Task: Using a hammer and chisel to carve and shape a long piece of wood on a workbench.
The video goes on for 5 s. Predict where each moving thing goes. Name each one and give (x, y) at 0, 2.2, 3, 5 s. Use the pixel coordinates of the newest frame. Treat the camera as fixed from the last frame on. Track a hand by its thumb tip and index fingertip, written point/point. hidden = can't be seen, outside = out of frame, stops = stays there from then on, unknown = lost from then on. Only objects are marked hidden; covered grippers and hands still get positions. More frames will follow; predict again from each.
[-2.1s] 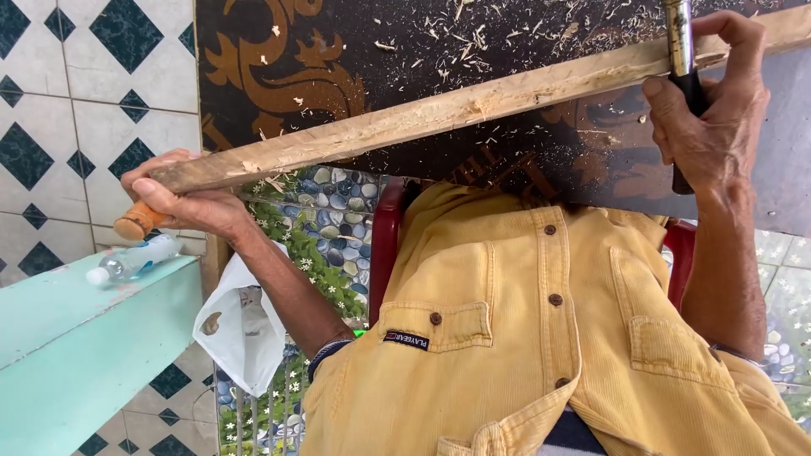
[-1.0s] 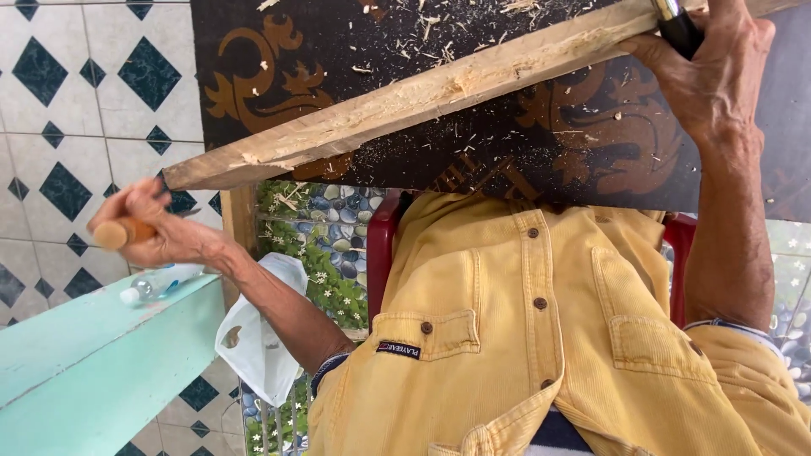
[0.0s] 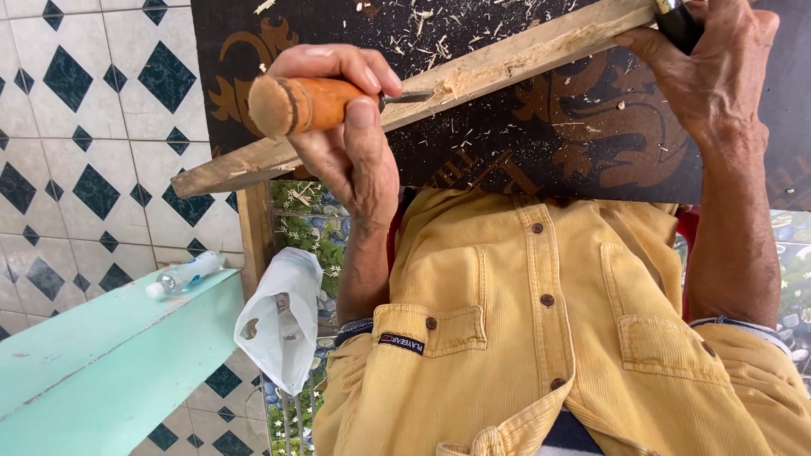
chisel with orange wooden handle: (345, 101) (377, 104) (235, 198) (265, 182)
claw hammer with black grip: (672, 15) hidden (675, 40) (674, 22)
left hand: (356, 101)/(334, 72) (368, 159)/(372, 68) (240, 229)/(246, 183) (295, 157)/(285, 159)

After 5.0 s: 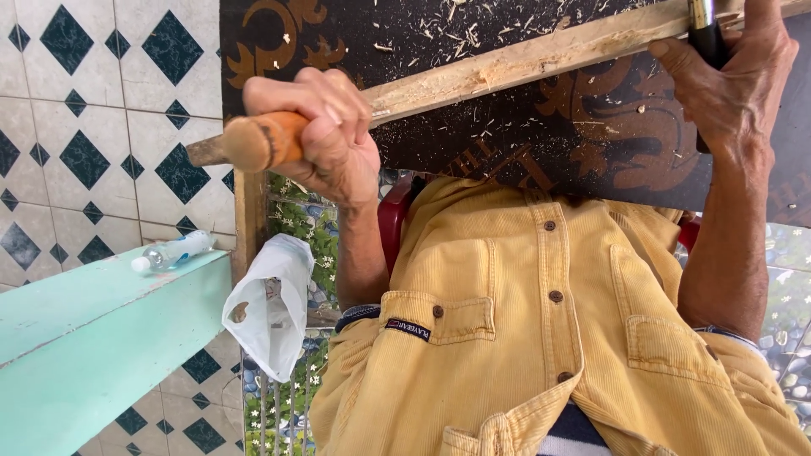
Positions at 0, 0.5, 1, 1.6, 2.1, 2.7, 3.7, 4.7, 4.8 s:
long wooden plank: (513, 65) (511, 64) (517, 63) (515, 64) (514, 69) (535, 59) (548, 47) (551, 48) (555, 46)
chisel with orange wooden handle: (298, 133) (267, 139) (304, 118) (383, 96) (403, 97) (435, 119) (444, 74) (462, 81) (455, 72)
claw hammer with black grip: (703, 25) (704, 26) (703, 29) (703, 34) (698, 44) (695, 32) (698, 15) (702, 14) (700, 6)
left hand: (333, 109)/(320, 113) (275, 132)/(292, 121) (313, 119)/(333, 101) (405, 80)/(404, 77) (430, 83)/(421, 81) (486, 111)/(462, 100) (486, 73)/(465, 60) (497, 77)/(481, 60) (506, 64)/(488, 57)
right hand: (649, 42)/outside (651, 36)/outside (651, 48)/outside (649, 46)/(698, 4) (647, 52)/(675, 28) (644, 46)/outside (657, 36)/outside (664, 33)/outside (677, 21)/outside

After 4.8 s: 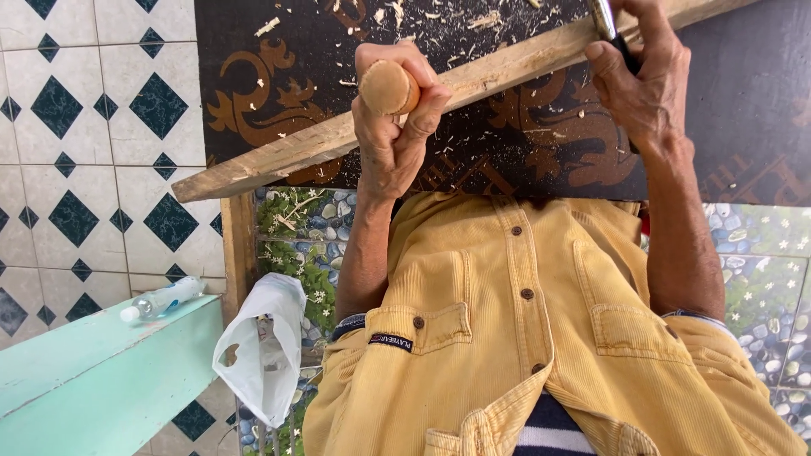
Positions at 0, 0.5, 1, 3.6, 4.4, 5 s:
long wooden plank: (492, 72) (509, 79) stops
chisel with orange wooden handle: (403, 98) (412, 99) (427, 92) (413, 58) stops
claw hammer with black grip: (607, 32) (647, 23) (666, 53) outside hidden hidden
left hand: (443, 87)/(428, 83) (453, 93)/(436, 88) (468, 90)/(443, 67) (455, 64)/(445, 51) (452, 60)/(441, 25) (454, 61)/(444, 49)
right hand: (590, 45)/(608, 3) (659, 67)/(633, 55) (695, 94)/(687, 68) (660, 19)/(682, 32) unknown

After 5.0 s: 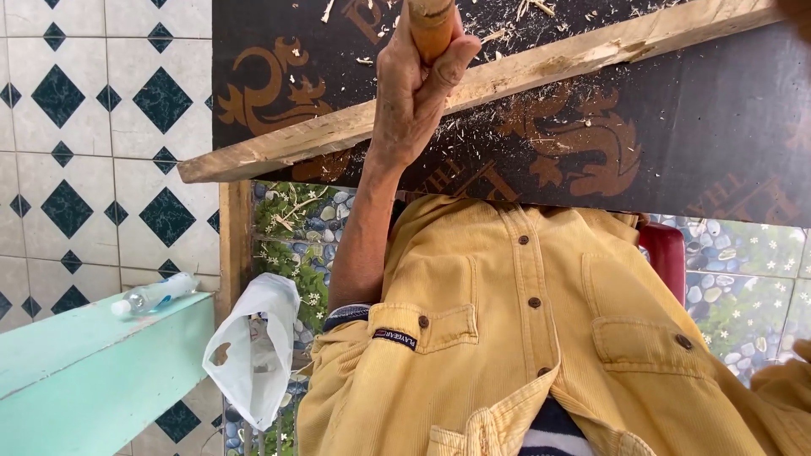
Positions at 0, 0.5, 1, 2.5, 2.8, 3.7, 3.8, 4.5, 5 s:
long wooden plank: (504, 77) (504, 77) (497, 72) (479, 82) stops
chisel with orange wooden handle: (431, 44) (428, 32) (406, 37) (378, 105) (398, 108) (424, 87) (425, 86) (413, 87) (416, 69)
claw hammer with black grip: hidden (591, 29) (524, 59) (531, 71) stops
left hand: (471, 52)/(460, 42) (464, 41)/(458, 37) (426, 31)/(423, 24) (409, 119)/(398, 100) (431, 122)/(416, 103) (456, 98)/(446, 85) (458, 95)/(451, 83) (448, 96)/(435, 80) (454, 80)/(444, 72)

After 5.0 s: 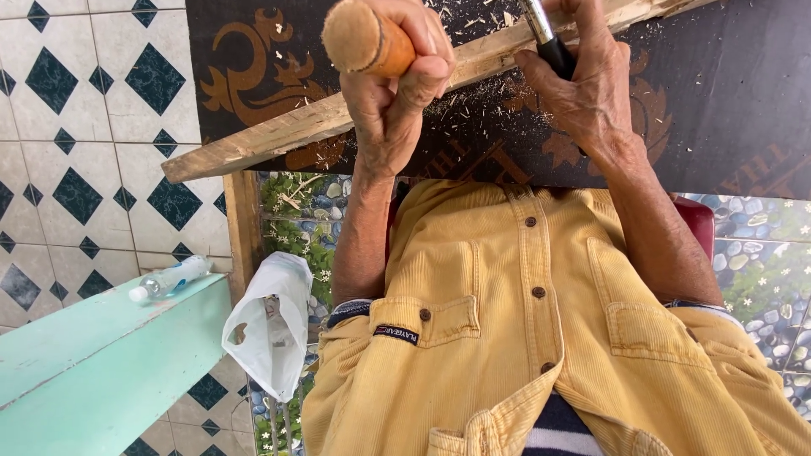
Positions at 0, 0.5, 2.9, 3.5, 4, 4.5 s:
long wooden plank: (484, 57) (486, 56) (519, 41) stops
chisel with orange wooden handle: (395, 53) (396, 39) (369, 41) (416, 69) (447, 39) (433, 44)
claw hammer with black grip: (541, 29) (541, 26) hidden outside outside outside
left hand: (442, 66)/(431, 53) (437, 55)/(437, 52) (413, 53)/(414, 39) (464, 66)/(454, 51) (485, 51)/outside (475, 46)/outside
right hand: (523, 52)/(545, 8) (530, 44)/(547, 9) outside (809, 21)/(762, 25) outside (777, 6)/(778, 5)

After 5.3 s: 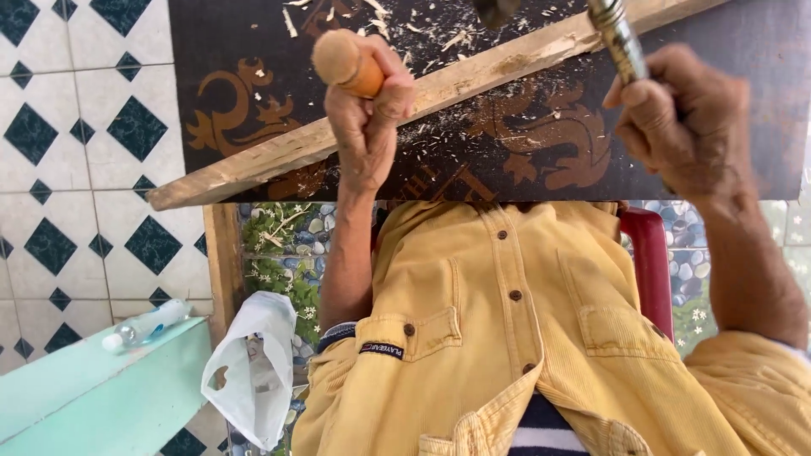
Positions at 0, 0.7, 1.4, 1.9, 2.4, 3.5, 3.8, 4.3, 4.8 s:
chisel with orange wooden handle: (367, 80) (401, 105) (389, 106) (377, 110) (328, 119) (372, 113) (375, 108) (384, 95) (395, 77)
claw hammer with black grip: (621, 48) (543, 102) (536, 98) (527, 100) (533, 102) (535, 103) (535, 103) (672, 23) outside
left hand: (403, 86)/(393, 67) (438, 111)/(416, 77) (417, 105)/(406, 95) (415, 114)/(397, 102) (360, 117)/(350, 107) (408, 121)/(394, 104) (412, 110)/(398, 100) (419, 99)/(410, 73) (429, 85)/(414, 47)
right hand: (637, 92)/(619, 101) (552, 130)/(549, 146) (545, 127)/(542, 141) (547, 128)/(541, 146) (546, 131)/(530, 138) (547, 133)/(532, 140) (544, 133)/(529, 136) (659, 71)/(631, 73) outside

